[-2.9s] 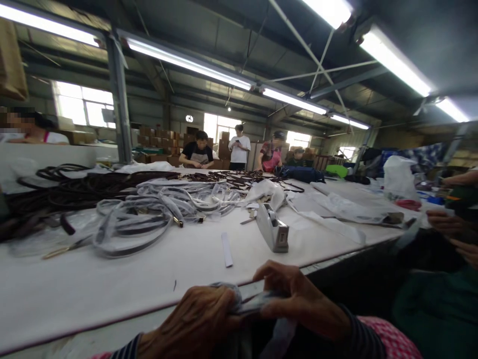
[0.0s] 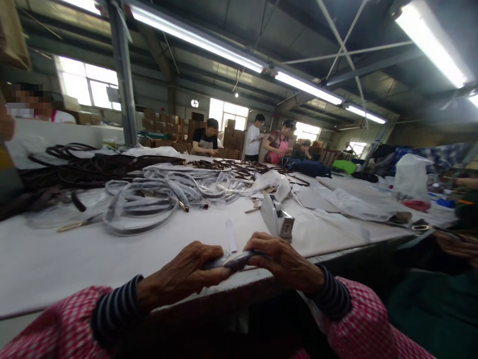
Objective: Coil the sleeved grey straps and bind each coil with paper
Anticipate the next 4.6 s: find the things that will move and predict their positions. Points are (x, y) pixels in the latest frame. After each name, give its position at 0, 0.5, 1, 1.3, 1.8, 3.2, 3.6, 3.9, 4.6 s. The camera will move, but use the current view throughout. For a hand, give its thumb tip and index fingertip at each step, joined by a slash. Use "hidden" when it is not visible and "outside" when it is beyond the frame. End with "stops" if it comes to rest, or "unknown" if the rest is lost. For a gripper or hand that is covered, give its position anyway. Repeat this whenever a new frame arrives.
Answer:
sleeved grey strap with metal clasps: (235, 261) (202, 257) (194, 266) (186, 250) (179, 249) (190, 237) (189, 233) (204, 235) (203, 235)
left hand: (230, 270)/(215, 280) (206, 249)/(201, 246) (190, 239)/(191, 262) (183, 265)/(189, 255) (173, 265)/(173, 263) (190, 248)/(188, 241) (188, 243)/(185, 245) (206, 243)/(202, 245) (206, 245)/(200, 247)
right hand: (249, 257)/(245, 262) (210, 257)/(203, 244) (208, 268)/(206, 252) (203, 243)/(198, 247) (208, 247)/(208, 249) (198, 240)/(192, 238) (223, 216)/(222, 215) (225, 241)/(226, 240) (217, 240)/(209, 244)

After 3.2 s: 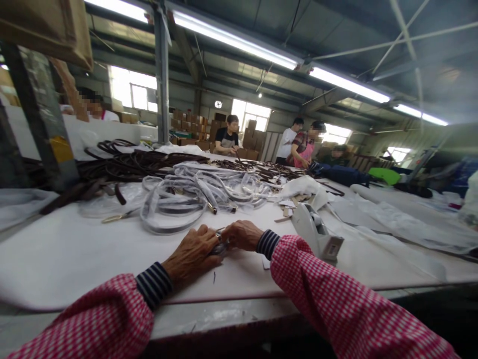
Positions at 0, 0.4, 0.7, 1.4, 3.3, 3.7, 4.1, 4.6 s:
sleeved grey strap with metal clasps: (220, 244) (220, 241) (235, 245) (235, 245) (220, 234) stops
paper binding strip: (265, 260) (265, 260) (265, 260) hidden hidden (258, 237) (244, 243) (245, 245)
left hand: (221, 257)/(218, 249) (219, 251)/(216, 254) (238, 255)/(233, 256) (238, 257)/(231, 258) (222, 224)/(220, 228) (221, 223)/(223, 226) (226, 225)/(227, 229) (227, 224)/(226, 231)
right hand: (228, 248)/(221, 245) (258, 226)/(255, 224) (259, 254)/(259, 254) (249, 252)/(241, 256) unknown

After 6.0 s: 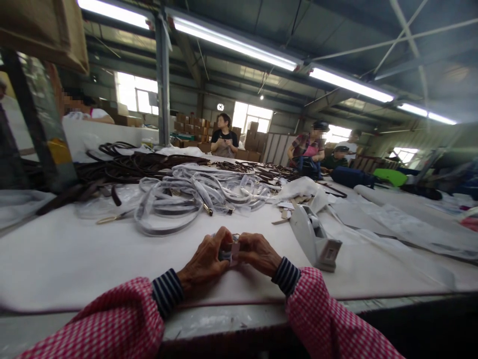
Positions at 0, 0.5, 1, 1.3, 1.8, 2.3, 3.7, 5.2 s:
sleeved grey strap with metal clasps: (229, 250) (226, 251) (227, 249) (228, 250) (228, 249) (226, 245) (230, 250) (255, 243)
paper binding strip: (235, 250) (231, 250) (233, 250) (233, 251) (232, 256) hidden (232, 257) (260, 244)
left hand: (232, 262)/(230, 248) (230, 261)/(232, 245) (236, 262)/(232, 259) (236, 263)/(231, 258) (234, 263)/(235, 256) (232, 259)/(233, 262) (232, 261)/(227, 262) (260, 247)/(254, 250)
right hand: (235, 259)/(237, 257) (231, 259)/(231, 252) (232, 256)/(233, 253) (230, 253)/(232, 253) (232, 253)/(231, 254) (235, 256)/(227, 255) (339, 232)/(336, 234) (335, 263)/(340, 275)

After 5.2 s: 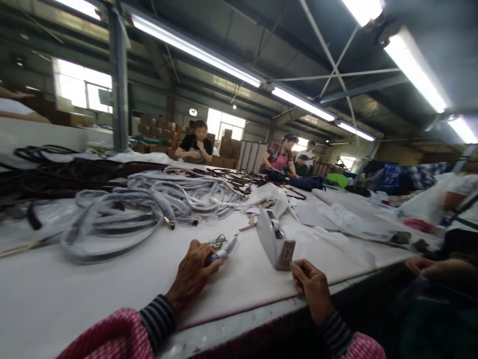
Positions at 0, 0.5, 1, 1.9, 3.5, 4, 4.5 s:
sleeved grey strap with metal clasps: (217, 253) (213, 252) (211, 251) (203, 245) hidden hidden hidden
paper binding strip: (222, 254) (217, 252) (215, 251) (207, 245) hidden hidden hidden
left hand: (222, 257)/(216, 262) (216, 256)/(212, 258) (214, 256)/(210, 259) (207, 245)/(205, 253) unknown
right hand: (288, 262)/(293, 272) (219, 249)/(225, 262) (216, 251)/(223, 261) (210, 239)/(215, 259) (186, 303)/(182, 263) (187, 297)/(190, 290) (186, 290)/(184, 286)

